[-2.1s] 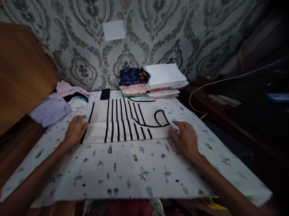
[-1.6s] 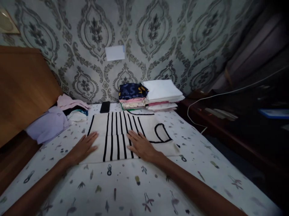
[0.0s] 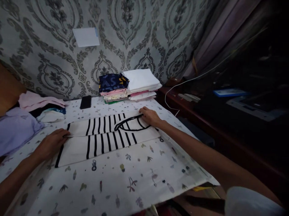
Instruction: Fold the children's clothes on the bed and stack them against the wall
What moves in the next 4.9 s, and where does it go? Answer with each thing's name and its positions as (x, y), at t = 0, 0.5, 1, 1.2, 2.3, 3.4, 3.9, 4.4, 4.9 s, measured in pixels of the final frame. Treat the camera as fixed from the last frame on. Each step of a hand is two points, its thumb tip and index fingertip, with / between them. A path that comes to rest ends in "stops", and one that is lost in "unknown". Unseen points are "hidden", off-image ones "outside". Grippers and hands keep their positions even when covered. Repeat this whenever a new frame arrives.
left hand: (68, 136)/(70, 136) (68, 138)/(70, 138) (70, 134)/(71, 134) (85, 126)/(87, 126) (105, 121)/(105, 121) (84, 130)/(87, 130) (79, 133)/(84, 133) (74, 132)/(70, 136) (119, 122)/(120, 116)
right hand: (144, 116)/(139, 112) (147, 114)/(141, 113) (121, 121)/(121, 118) (131, 112)/(130, 111) (132, 111)/(130, 111) (118, 119)/(113, 120) (122, 120)/(115, 122) (130, 117)/(123, 117) (142, 110)/(137, 108)

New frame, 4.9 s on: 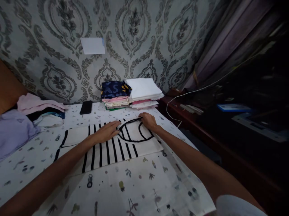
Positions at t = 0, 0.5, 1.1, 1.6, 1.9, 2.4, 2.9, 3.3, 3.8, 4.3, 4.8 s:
white tank top with black stripes: (111, 142) (113, 146) (104, 141) (103, 141) (107, 141) (108, 142) (105, 141) (109, 140) (109, 140) (109, 137) (106, 141)
left hand: (119, 131)/(121, 124) (120, 138)/(121, 126) (66, 136)/(64, 134) (81, 137)/(85, 137) (97, 151)/(102, 147) (95, 164)/(99, 160) (95, 146)/(95, 133) (95, 146)/(94, 133) (95, 145)/(95, 134) (77, 147)/(77, 135) (69, 131)/(67, 130)
right hand: (143, 119)/(138, 117) (131, 119)/(126, 114) (106, 138)/(105, 130) (110, 131)/(109, 128) (118, 138)/(121, 137) (122, 140)/(123, 140) (104, 143)/(105, 132) (140, 136)/(140, 128) (151, 135)/(150, 129) (93, 151)/(93, 138) (47, 193)/(52, 179)

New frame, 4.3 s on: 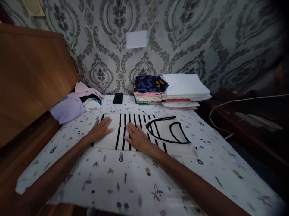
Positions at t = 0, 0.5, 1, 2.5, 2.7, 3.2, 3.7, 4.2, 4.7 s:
white tank top with black stripes: (139, 128) (136, 131) (143, 131) (157, 137) (157, 136) (157, 137) (145, 129) (141, 130) (139, 131)
left hand: (112, 129)/(111, 119) (105, 116)/(104, 114) (115, 107)/(116, 104) (170, 114)/(172, 115) (173, 115)/(172, 115) (173, 117)/(176, 115) (137, 111)/(138, 109) (126, 116)/(129, 112) (128, 114)/(129, 111)
right hand: (125, 136)/(125, 125) (93, 153)/(96, 146) (116, 137)/(114, 134) (204, 157)/(203, 153) (201, 155)/(200, 153) (198, 148)/(203, 151) (142, 143)/(138, 141) (135, 145)/(131, 144) (128, 152)/(126, 150)

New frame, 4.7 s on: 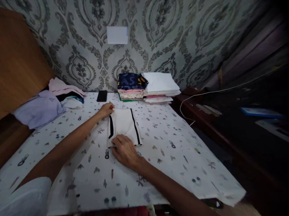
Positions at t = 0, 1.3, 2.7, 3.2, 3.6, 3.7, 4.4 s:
white tank top with black stripes: (124, 126) (136, 129) (145, 97) (135, 77) (136, 76) (137, 78) (135, 79)
left hand: (113, 111)/(114, 108) (124, 119)/(121, 116) (125, 92)/(122, 88) (126, 77)/(120, 73) (125, 73)/(126, 70) (126, 74)/(127, 71) (110, 100)/(110, 94)

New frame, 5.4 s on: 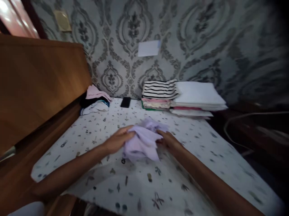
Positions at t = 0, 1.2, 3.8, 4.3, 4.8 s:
lavender Adidas T-shirt: (144, 140) (146, 95) (130, 142) (125, 144) (125, 152)
left hand: (138, 132)/(138, 134) (129, 40)/(125, 10) (88, 153)/(84, 148) (64, 147)/(71, 136) unknown

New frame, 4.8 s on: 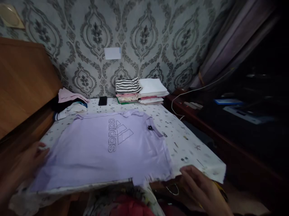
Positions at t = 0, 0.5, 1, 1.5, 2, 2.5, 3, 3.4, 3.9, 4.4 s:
right hand: (176, 168)/(177, 175) (130, 115)/(128, 113) (135, 109)/(134, 107) (134, 105)/(136, 105) (134, 101)/(133, 102) (130, 116)/(129, 111) (144, 115)/(143, 113) (146, 116)/(145, 114) stops

